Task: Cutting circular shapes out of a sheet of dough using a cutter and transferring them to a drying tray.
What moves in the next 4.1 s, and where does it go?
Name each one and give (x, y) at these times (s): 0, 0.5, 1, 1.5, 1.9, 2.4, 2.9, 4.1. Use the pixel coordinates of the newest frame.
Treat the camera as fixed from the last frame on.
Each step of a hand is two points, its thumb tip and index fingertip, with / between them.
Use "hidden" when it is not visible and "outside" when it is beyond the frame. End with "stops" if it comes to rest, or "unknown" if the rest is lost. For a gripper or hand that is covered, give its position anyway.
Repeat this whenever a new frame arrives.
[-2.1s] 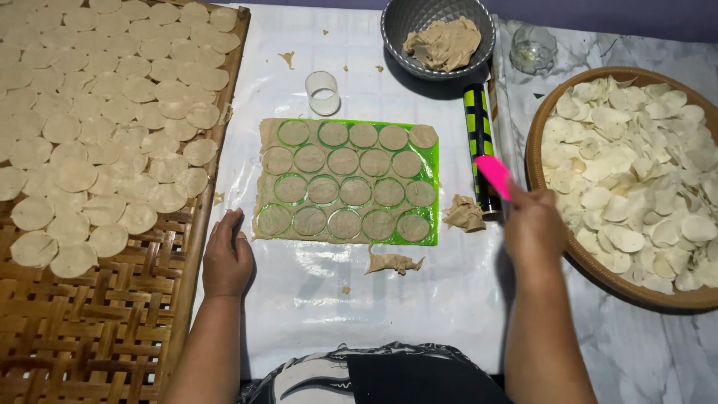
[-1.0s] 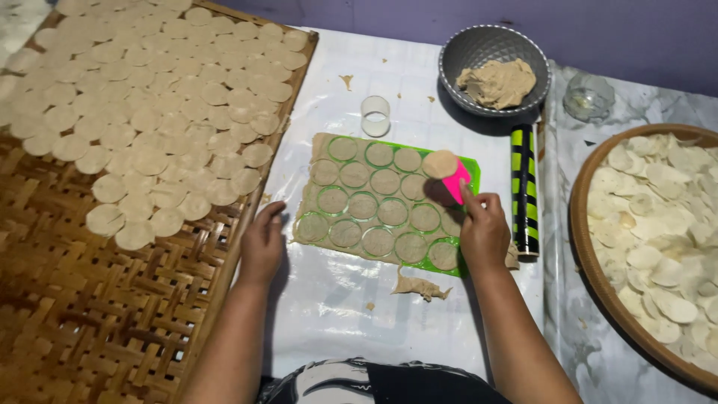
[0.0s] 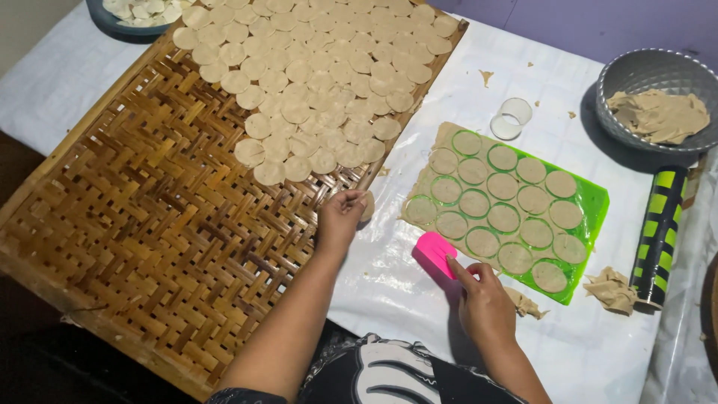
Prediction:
pink spatula: (444, 258) (448, 274) (452, 271) (581, 224) (579, 216) (570, 212) (566, 187) (433, 241)
dough circle: (365, 206) (338, 182) (337, 177) (344, 173) stops
dough circle: (561, 184) (561, 184) (561, 184) (561, 184) (561, 184) (561, 184) (552, 163) (331, 185)
left hand: (366, 201)/(366, 196) (332, 176)/(335, 169) (329, 172)/(328, 167) (406, 233)/(408, 221) (410, 235)/(411, 224) (408, 232)/(409, 222) (392, 216)/(397, 217) (324, 188)/(309, 159)
right hand: (464, 289)/(448, 257) (465, 309)/(452, 274) (471, 308)/(459, 272) (592, 248)/(585, 227) (592, 232)/(581, 217) (579, 237)/(572, 213) (575, 215)/(571, 188) (454, 269)/(440, 244)

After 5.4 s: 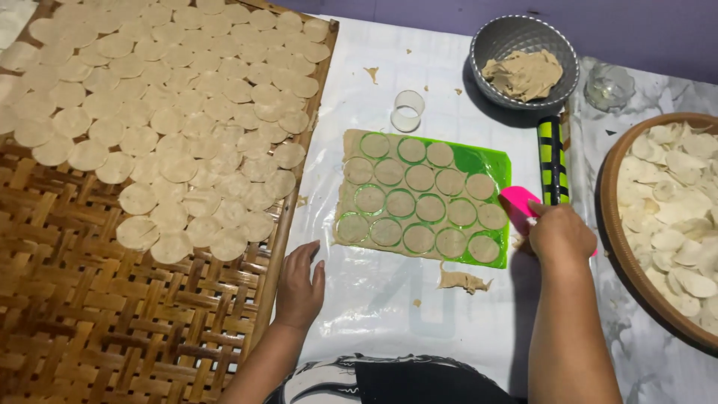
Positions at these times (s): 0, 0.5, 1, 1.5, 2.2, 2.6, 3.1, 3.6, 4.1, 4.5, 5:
pink spatula: (524, 204) (504, 213) (501, 197) (375, 263) (368, 255) (390, 254) (382, 257) (504, 209) (544, 241) (522, 241) (520, 231)
dough circle: (480, 186) (480, 186) (486, 181) (348, 262) (214, 248) (119, 237) (130, 223) stops
dough circle: (491, 215) (491, 215) (491, 215) (491, 215) (491, 215) (491, 215) (491, 215) (491, 215) (491, 215) (491, 215) (508, 210)
left hand: (322, 264)/(316, 243) (317, 262)/(313, 242) (317, 258)/(313, 240) (342, 244)/(349, 243) (224, 238)/(225, 233) (126, 224)/(127, 224) (99, 218)/(92, 214) (225, 224)/(203, 207) (341, 270)/(340, 249) stops
right hand: (536, 222)/(531, 203) (514, 228)/(506, 214) (510, 222)/(501, 202) (407, 282)/(376, 263) (400, 275)/(377, 259) (418, 279)/(397, 256) (412, 279)/(389, 257) (520, 232)/(510, 213) (566, 264)/(551, 243) (546, 265)/(528, 247) (526, 255)/(523, 236)

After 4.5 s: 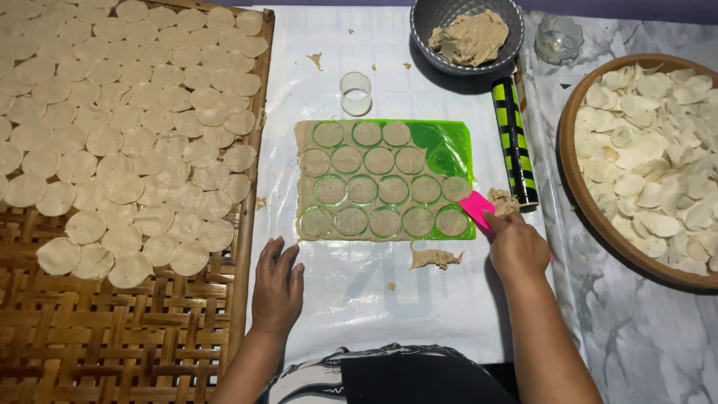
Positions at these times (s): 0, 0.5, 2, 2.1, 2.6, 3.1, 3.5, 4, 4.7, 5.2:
pink spatula: (481, 212) (479, 202) (377, 245) (378, 244) (380, 245) (379, 244) (494, 237) (486, 246) (480, 230) (377, 245)
dough circle: (455, 189) (461, 184) (67, 242) (56, 228) (67, 219) (68, 225) stops
dough circle: (452, 222) (452, 222) (452, 222) (452, 222) (452, 222) (452, 222) (452, 222) (452, 222) (458, 208) (348, 239)
left hand: (300, 267)/(296, 248) (302, 265)/(297, 247) (50, 239)/(58, 230) (42, 224)/(50, 217) (48, 215)/(53, 209) (84, 216)/(50, 198) (307, 247)/(303, 221) (323, 253)/(320, 229) (312, 244)/(309, 222) (328, 226)/(348, 231)
right hand: (506, 232)/(487, 217) (487, 225)/(482, 207) (408, 260)/(384, 244) (412, 261)/(384, 243) (412, 261)/(385, 244) (409, 264)/(385, 244) (511, 269)/(499, 245) (503, 272)/(490, 250) (492, 256)/(482, 233) (411, 263)/(378, 246)

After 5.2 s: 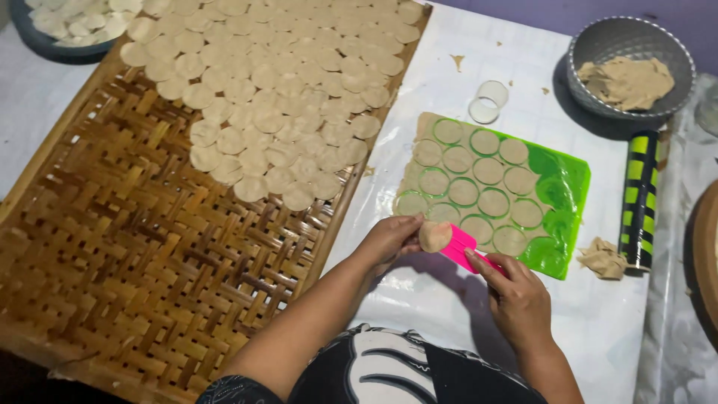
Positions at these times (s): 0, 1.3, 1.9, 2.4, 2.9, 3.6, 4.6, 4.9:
pink spatula: (464, 250) (467, 252) (470, 250) (591, 273) (561, 256) (569, 217) (565, 185) (598, 206)
dough circle: (434, 235) (202, 116) (205, 116) stops
dough trimming: hidden hidden hidden hidden hidden (559, 196) (554, 163) (593, 179)
left hand: (416, 216)/(431, 227) (193, 107)/(194, 104) (205, 119)/(177, 93) (409, 232)/(412, 208) (417, 239)/(419, 216) stops
right hand: (491, 281)/(467, 252) (493, 286)/(472, 255) (495, 286)/(479, 252) (599, 302)/(590, 280) (565, 280)/(569, 261) (583, 238)/(573, 222) (571, 202)/(573, 185) (595, 229)/(601, 210)

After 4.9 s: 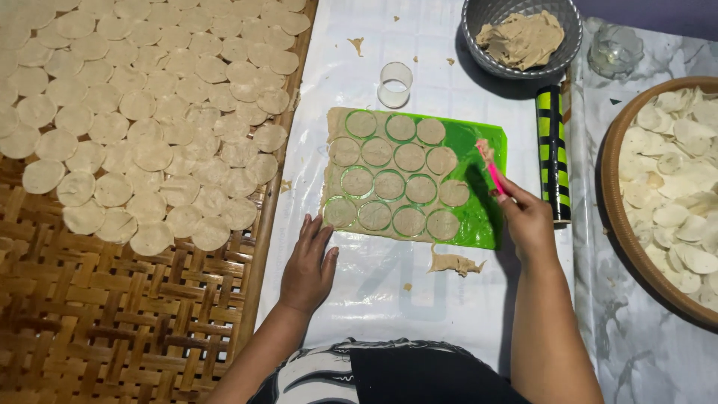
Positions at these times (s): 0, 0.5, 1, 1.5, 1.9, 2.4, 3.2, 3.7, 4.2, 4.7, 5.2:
pink spatula: (494, 174) (537, 246) (498, 212) (477, 170) (433, 155) (408, 192) (391, 166) (409, 141) (348, 177) (364, 150) (311, 200)
dough trimming: (485, 149) (528, 210) (533, 211) hidden hidden hidden hidden hidden hidden hidden hidden
bunch of dough scraps: hidden hidden hidden hidden hidden (403, 208) (400, 177) (398, 161) (382, 167) (364, 175) (438, 191)
right hand: (496, 196)/(497, 176) (539, 261)/(532, 266) (507, 228)/(513, 209) (469, 188)/(474, 184) (433, 178)/(445, 172) (413, 213)/(412, 207) (404, 179)/(410, 171) (408, 159)/(411, 160) (362, 191)/(358, 183) (366, 169)/(382, 166) (333, 207)/(336, 201)

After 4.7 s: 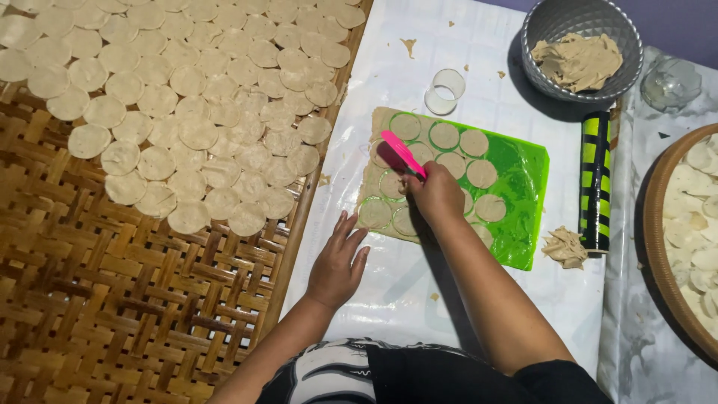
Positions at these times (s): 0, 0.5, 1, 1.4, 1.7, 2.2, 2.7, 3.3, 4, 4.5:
pink spatula: (406, 157) (348, 202) (573, 205) (584, 221) (547, 242) (511, 243) (473, 231) (389, 246) (413, 252) (406, 252)
dough circle: (490, 208) (490, 208) (490, 208) (490, 208) (490, 208) (490, 208) (452, 210) (357, 235) (93, 182) (86, 175)
bunch of dough scraps: (405, 183) (479, 209) (555, 236) (575, 246) (575, 246) (575, 246) hidden hidden hidden hidden
left hand: (367, 250)/(366, 231) (366, 250)/(362, 227) (367, 251)/(368, 230) (368, 251)/(369, 230) (367, 251)/(369, 230) (365, 250)/(365, 230) (353, 223)/(366, 215) (350, 223)/(352, 221) (104, 180)/(99, 176) (78, 171)/(77, 171)
right hand: (406, 176)/(421, 176) (370, 211)/(374, 206) (560, 221)/(556, 227) (598, 243)/(599, 230) (552, 265)/(552, 249) (509, 268)/(513, 251) (478, 258)/(479, 233) (406, 273)/(394, 251) (432, 277)/(422, 254) (422, 277)/(413, 254)

